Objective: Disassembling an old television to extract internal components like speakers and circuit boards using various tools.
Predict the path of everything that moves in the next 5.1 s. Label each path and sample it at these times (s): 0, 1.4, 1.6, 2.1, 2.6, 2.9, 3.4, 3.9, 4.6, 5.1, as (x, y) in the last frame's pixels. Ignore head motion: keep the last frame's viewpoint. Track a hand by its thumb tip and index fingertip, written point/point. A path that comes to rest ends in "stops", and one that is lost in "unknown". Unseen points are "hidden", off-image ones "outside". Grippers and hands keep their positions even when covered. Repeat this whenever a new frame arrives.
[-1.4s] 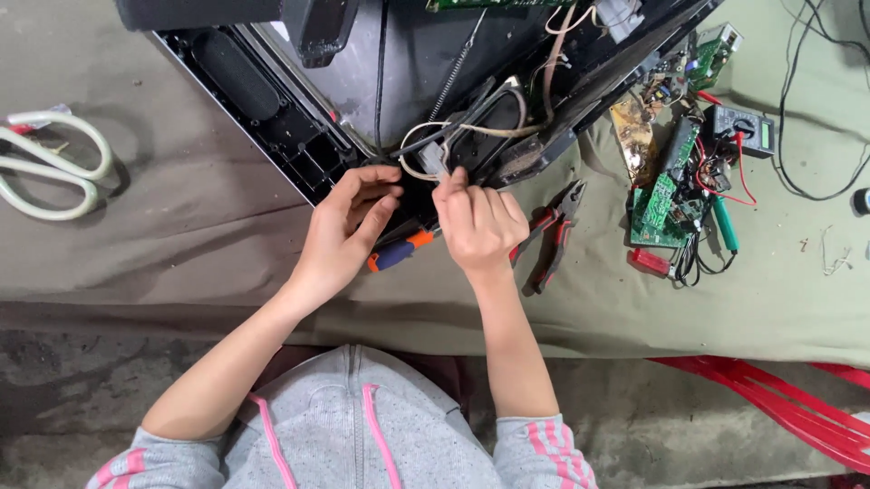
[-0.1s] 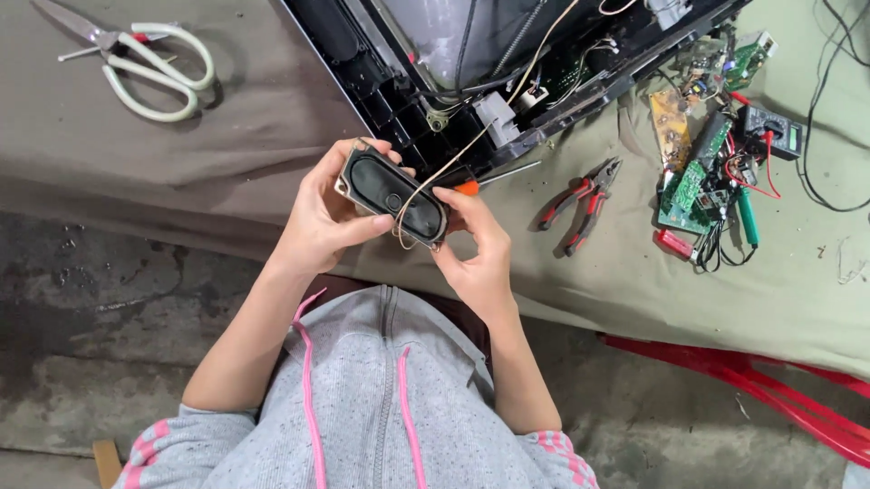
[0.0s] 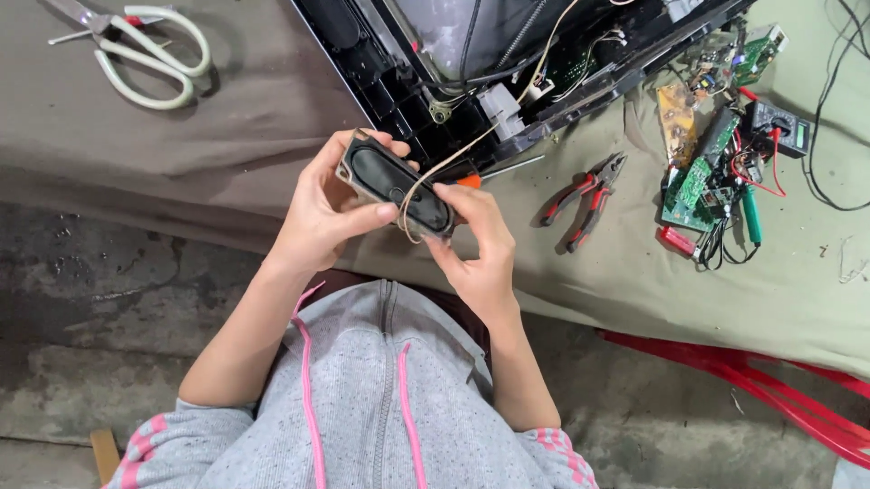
oval metal-framed speaker: (397, 189) (374, 200) (368, 197) (361, 185) (365, 189) (363, 190) (363, 199) (343, 184) (347, 188) (352, 192)
left hand: (399, 211)/(382, 142) (369, 200)/(358, 168) (360, 193)/(352, 161) (340, 181)/(344, 154) (340, 180)/(349, 156) (344, 189)/(344, 156) (348, 197)/(345, 164) (340, 199)/(320, 158) (367, 233)/(320, 176) (337, 214)/(327, 174)
right hand: (428, 224)/(441, 184) (426, 228)/(426, 199) (416, 237)/(427, 237) (426, 240)/(420, 257) (422, 255)/(423, 271) (427, 260)/(424, 267) (431, 262)/(436, 274) (416, 257)/(421, 249) (411, 238)/(417, 245) (402, 261)/(406, 272)

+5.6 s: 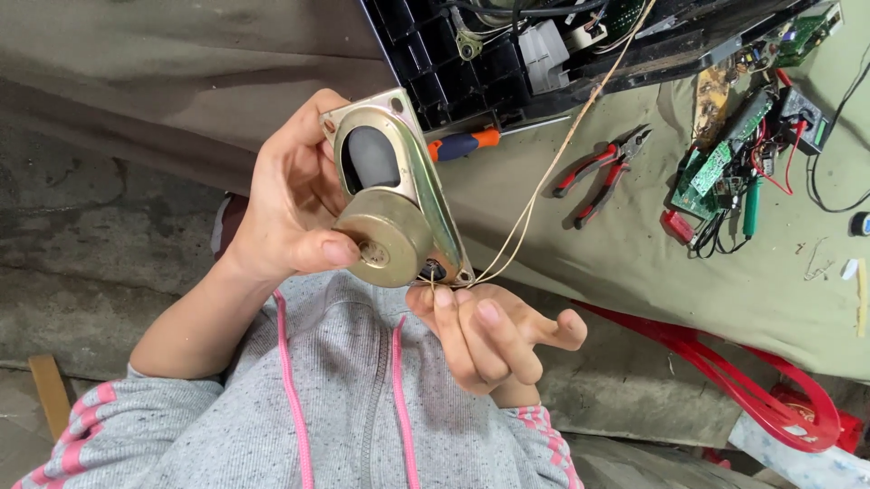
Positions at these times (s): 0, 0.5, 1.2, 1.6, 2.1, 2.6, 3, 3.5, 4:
oval metal-framed speaker: (394, 197) (395, 192) (379, 178) (376, 167) (372, 156) (380, 162) (357, 97) (389, 84) (409, 97)
left hand: (343, 248)/(357, 148) (353, 230)/(361, 151) (350, 202)/(345, 133) (341, 187)/(339, 121) (365, 174)/(335, 116) (374, 199)/(335, 133) (302, 97)/(317, 59) (357, 72)/(354, 55) (373, 82)/(376, 78)
right hand: (433, 295)/(441, 302) (432, 291)/(446, 292) (445, 275)/(450, 268) (437, 272)/(439, 276) (436, 233)/(443, 237) (446, 254)/(466, 237) (662, 195)/(673, 180) (572, 178)/(588, 190) (503, 168)/(511, 146)

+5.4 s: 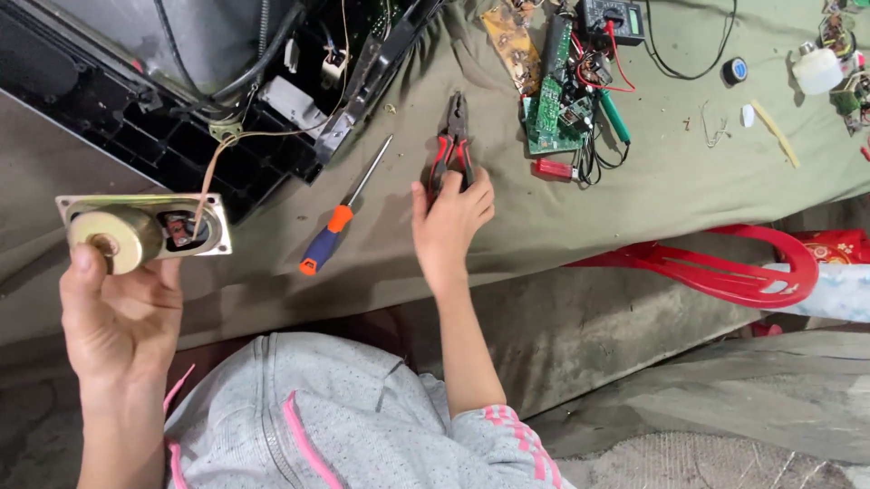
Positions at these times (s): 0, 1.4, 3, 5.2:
oval metal-framed speaker: (143, 228) (151, 210) hidden hidden
long narrow black and green circuit board: (553, 79) (566, 64) (494, 77) (494, 77)
small green circuit board with capacitors: (576, 115) (576, 115) (582, 113) (524, 127)
left hand: (94, 254)/(104, 201) (136, 214)/(135, 190) (109, 217)/(99, 210) (120, 214)/(110, 209)
right hand: (416, 183)/(443, 184) (539, 111)/(568, 115) (568, 107)/(607, 109) (537, 134)/(565, 126)

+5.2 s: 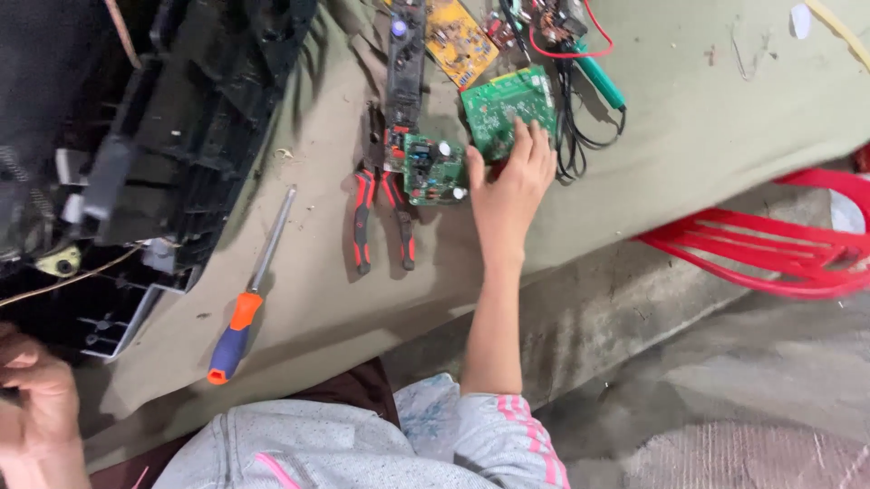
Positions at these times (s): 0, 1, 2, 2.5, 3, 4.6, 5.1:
oval metal-framed speaker: hidden outside (4, 391) hidden hidden hidden hidden
green circuit board with yellow ports: (510, 111) (490, 154) (445, 183) (519, 148) (493, 137) stops
right hand: (476, 148)/(513, 127) (556, 184)/(531, 191) (516, 200)/(498, 232) (537, 190)/(528, 178) (537, 87)/(540, 89) (585, 197)/(577, 197) (618, 166)/(583, 163)

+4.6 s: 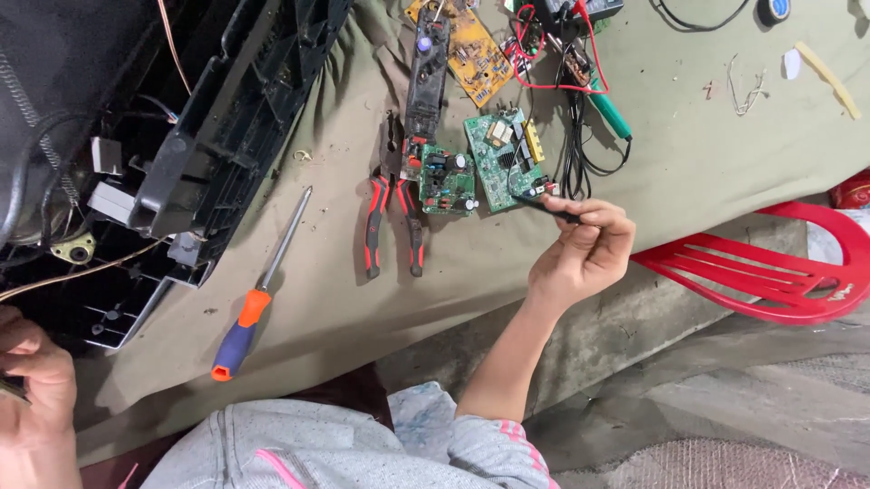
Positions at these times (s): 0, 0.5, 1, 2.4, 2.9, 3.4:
black multimeter with test leads: (582, 9) (582, 9) outside hidden hidden hidden
right hand: (596, 223)/(586, 221) (628, 195)/(594, 189) outside outside unknown

